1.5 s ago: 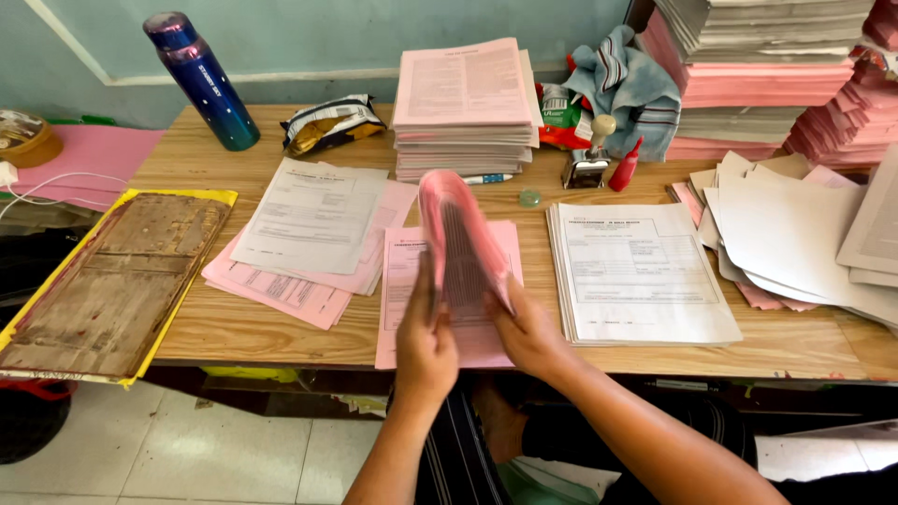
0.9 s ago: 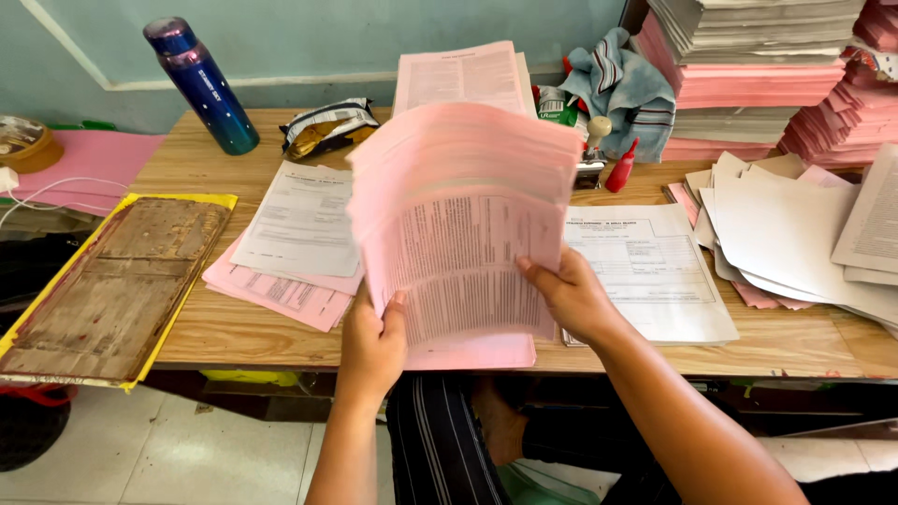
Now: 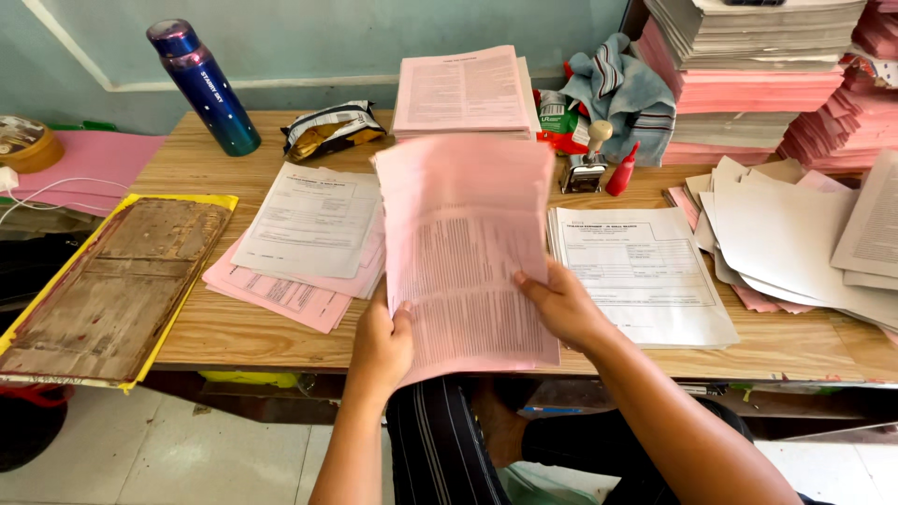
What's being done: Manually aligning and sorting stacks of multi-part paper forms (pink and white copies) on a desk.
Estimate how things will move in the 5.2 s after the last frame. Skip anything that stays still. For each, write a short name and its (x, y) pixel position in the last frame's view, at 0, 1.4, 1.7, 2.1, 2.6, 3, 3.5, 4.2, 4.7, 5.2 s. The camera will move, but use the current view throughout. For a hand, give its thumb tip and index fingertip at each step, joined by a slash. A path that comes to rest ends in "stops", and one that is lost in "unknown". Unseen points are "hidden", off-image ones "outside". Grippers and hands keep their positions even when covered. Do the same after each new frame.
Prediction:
bundle of pink and white forms: (467, 260) (480, 258) (483, 258) (484, 259) (473, 258) (480, 271) (478, 254) (482, 237) (478, 273) (465, 284)
left hand: (409, 304)/(398, 266) (451, 328)/(420, 309) (451, 332)/(433, 317) (452, 334)/(433, 319) (447, 312)/(436, 258) (420, 307)/(406, 269) (451, 312)/(443, 249) (426, 286)/(398, 232) (433, 287)/(420, 264) (438, 297)/(431, 274)
right hand: (515, 274)/(506, 266) (499, 270)/(507, 255) (503, 270)/(510, 254) (502, 272)/(510, 256) (490, 309)/(480, 314) (527, 279)/(517, 270) (483, 306)/(472, 292) (531, 252)/(534, 236) (537, 239)/(632, 153) (450, 288)/(424, 204)

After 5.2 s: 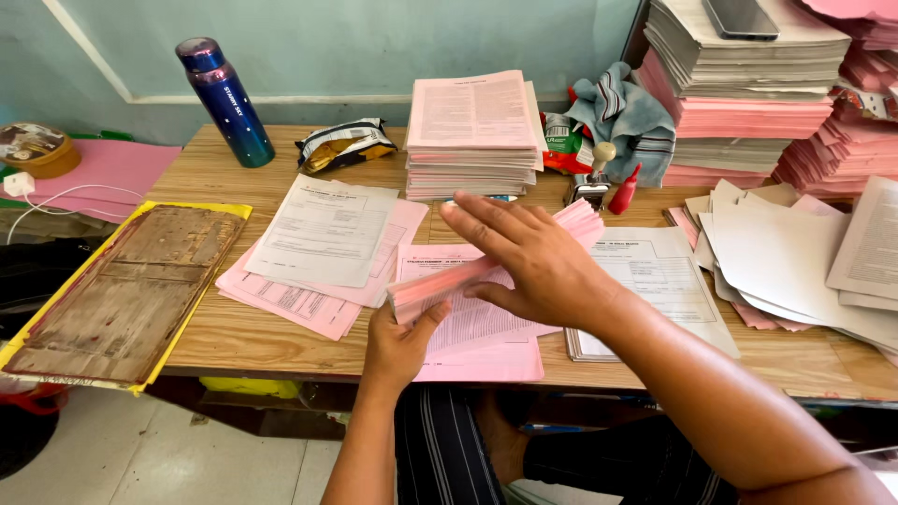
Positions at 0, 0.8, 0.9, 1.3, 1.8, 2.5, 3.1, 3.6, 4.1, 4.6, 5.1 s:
bundle of pink and white forms: (477, 292) (469, 271) (482, 275) (478, 279) (467, 272) (461, 62) (467, 111) (477, 115) stops
left hand: (451, 304)/(444, 282) (421, 283)/(405, 264) (432, 287)/(421, 277) (449, 308)/(431, 288) (437, 316)/(434, 316) (447, 289)/(449, 278) (453, 293)/(454, 279) (455, 287)/(456, 273) (457, 290)/(457, 275) (502, 319)/(490, 278) (515, 322)/(503, 280)
right hand: (464, 294)/(444, 214) (515, 261)/(510, 264) (515, 269)/(501, 269) (513, 297)/(505, 288) (515, 309)/(508, 309) (494, 91)/(508, 86) (493, 115)/(524, 91) unknown

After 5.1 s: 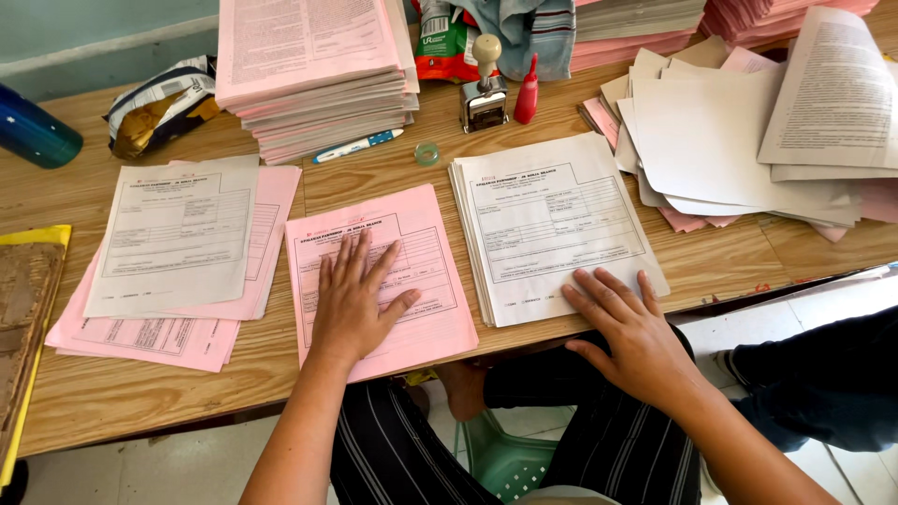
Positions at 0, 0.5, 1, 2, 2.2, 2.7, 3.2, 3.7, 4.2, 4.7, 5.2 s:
small round green container: (427, 153) (427, 153) (427, 153) (434, 142) (436, 141) (438, 141) (447, 142) (426, 152) (431, 155) (438, 156) (441, 146)
left hand: (419, 294)/(397, 244) (507, 196)/(488, 155) (483, 187)/(477, 165) (447, 161)/(428, 127) (450, 161)/(431, 128) (450, 157)/(427, 134) (448, 154)/(443, 139) (441, 161)/(420, 142) (431, 140)/(414, 140) (443, 170)/(443, 148) (454, 157)/(433, 127)
right hand: (568, 350)/(564, 292) (515, 165)/(515, 123) (508, 192)/(508, 159) (451, 163)/(439, 142) (452, 165)/(433, 146) (448, 158)/(439, 146) (449, 160)/(462, 125) (454, 156)/(459, 117) (464, 128)/(468, 131) (464, 144)/(463, 119) (442, 163)/(438, 121)

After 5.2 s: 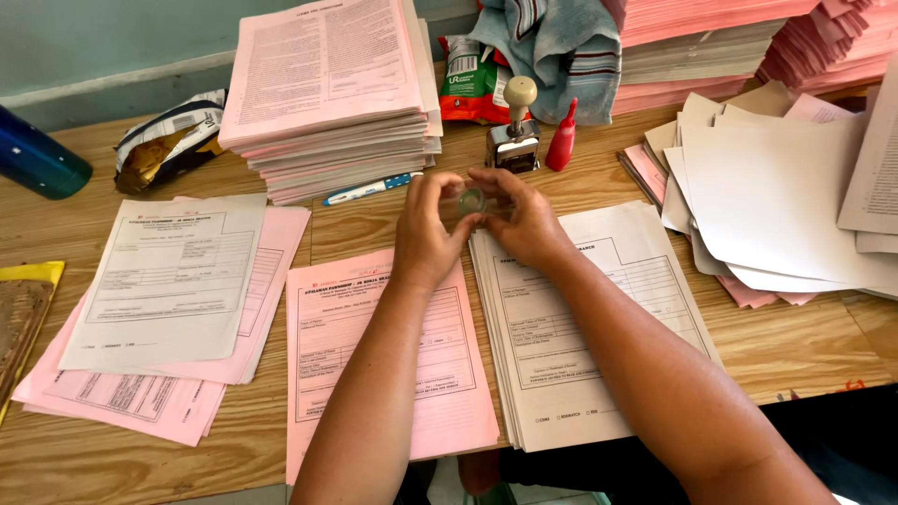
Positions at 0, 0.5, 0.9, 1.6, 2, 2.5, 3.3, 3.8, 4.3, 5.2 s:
small round green container: (470, 201) (464, 209) (464, 207) (450, 205) stops
left hand: (485, 214)/(462, 180) (470, 217)/(469, 173) (474, 221)/(474, 177) (465, 199)/(453, 200) (435, 182)/(436, 192) (445, 189)/(446, 199) (457, 189)/(440, 192) (636, 504)/(639, 397) (579, 450)/(579, 371) (189, 367)/(141, 358)
right hand: (470, 218)/(468, 173) (476, 215)/(465, 201) (477, 217)/(471, 205) (492, 185)/(498, 184) (510, 170)/(503, 181) (505, 170)/(494, 180) (549, 237)/(549, 258) (674, 456)/(667, 430) (692, 439)/(678, 394) (708, 276)/(725, 224)

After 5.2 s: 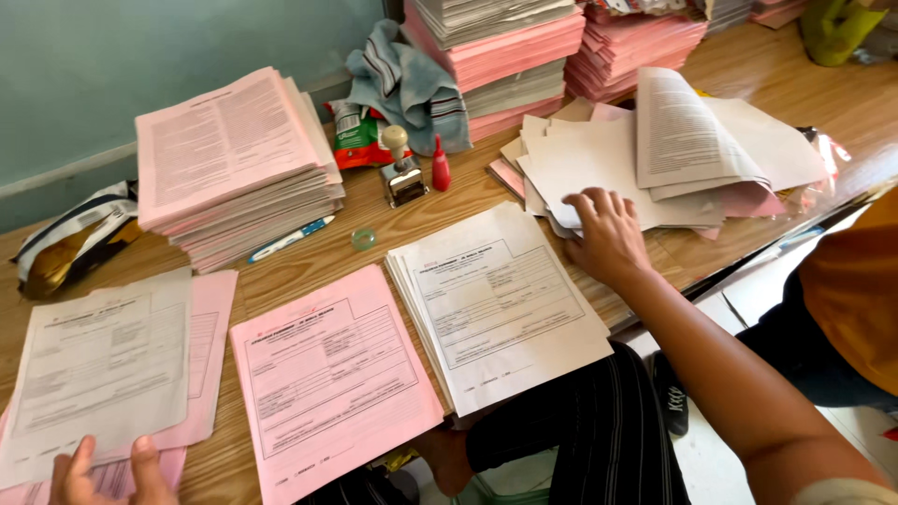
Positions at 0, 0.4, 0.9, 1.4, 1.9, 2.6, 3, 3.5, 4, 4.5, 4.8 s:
beige cardboard sheet: hidden hidden hidden hidden (568, 116) (514, 41) (364, 65) (174, 96) (206, 141) (211, 132) (211, 132)
left hand: (144, 439)/(91, 444) (139, 445)/(89, 450) (143, 442)/(94, 441) (146, 441)/(97, 439) (146, 443)/(105, 439) (143, 443)/(101, 439) (143, 443)/(109, 439) (131, 445)/(103, 439) (132, 446)/(102, 440) (139, 444)/(101, 441) (148, 436)/(110, 436)
right hand: (568, 243)/(567, 202) (581, 183)/(576, 172) (540, 222)/(547, 186) (523, 197)/(543, 186) (514, 153)/(498, 145) outside unknown

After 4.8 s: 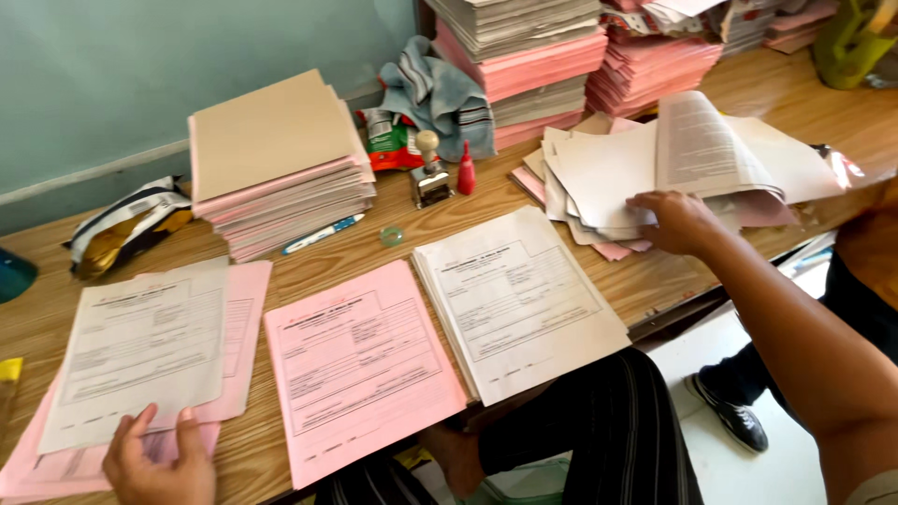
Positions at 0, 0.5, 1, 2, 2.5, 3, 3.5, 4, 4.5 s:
blank white sheet: (617, 171) (620, 172) (454, 90) (258, 150) (257, 131) (268, 132) stops
white printed form: (519, 302) (519, 302) (519, 302) (519, 302) (519, 302) (519, 302) (488, 329) (376, 356) (359, 357)
white printed form: hidden hidden hidden hidden hidden hidden (559, 276) (527, 315) (518, 303)
left hand: (185, 411)/(152, 408) (192, 412)/(160, 405) (193, 412)/(168, 405) (196, 408)/(171, 400) (197, 406)/(176, 397) (188, 412)/(157, 406) (531, 435)/(512, 369) (383, 451)/(394, 429) (368, 428)/(371, 414)
right hand: (637, 226)/(624, 202) (649, 195)/(649, 196) (396, 10)/(400, 27) (322, 161)/(320, 176) (310, 155)/(310, 161) (466, 287)/(451, 253) (559, 386)/(537, 377) (585, 373)/(569, 365) (560, 371)/(544, 358)

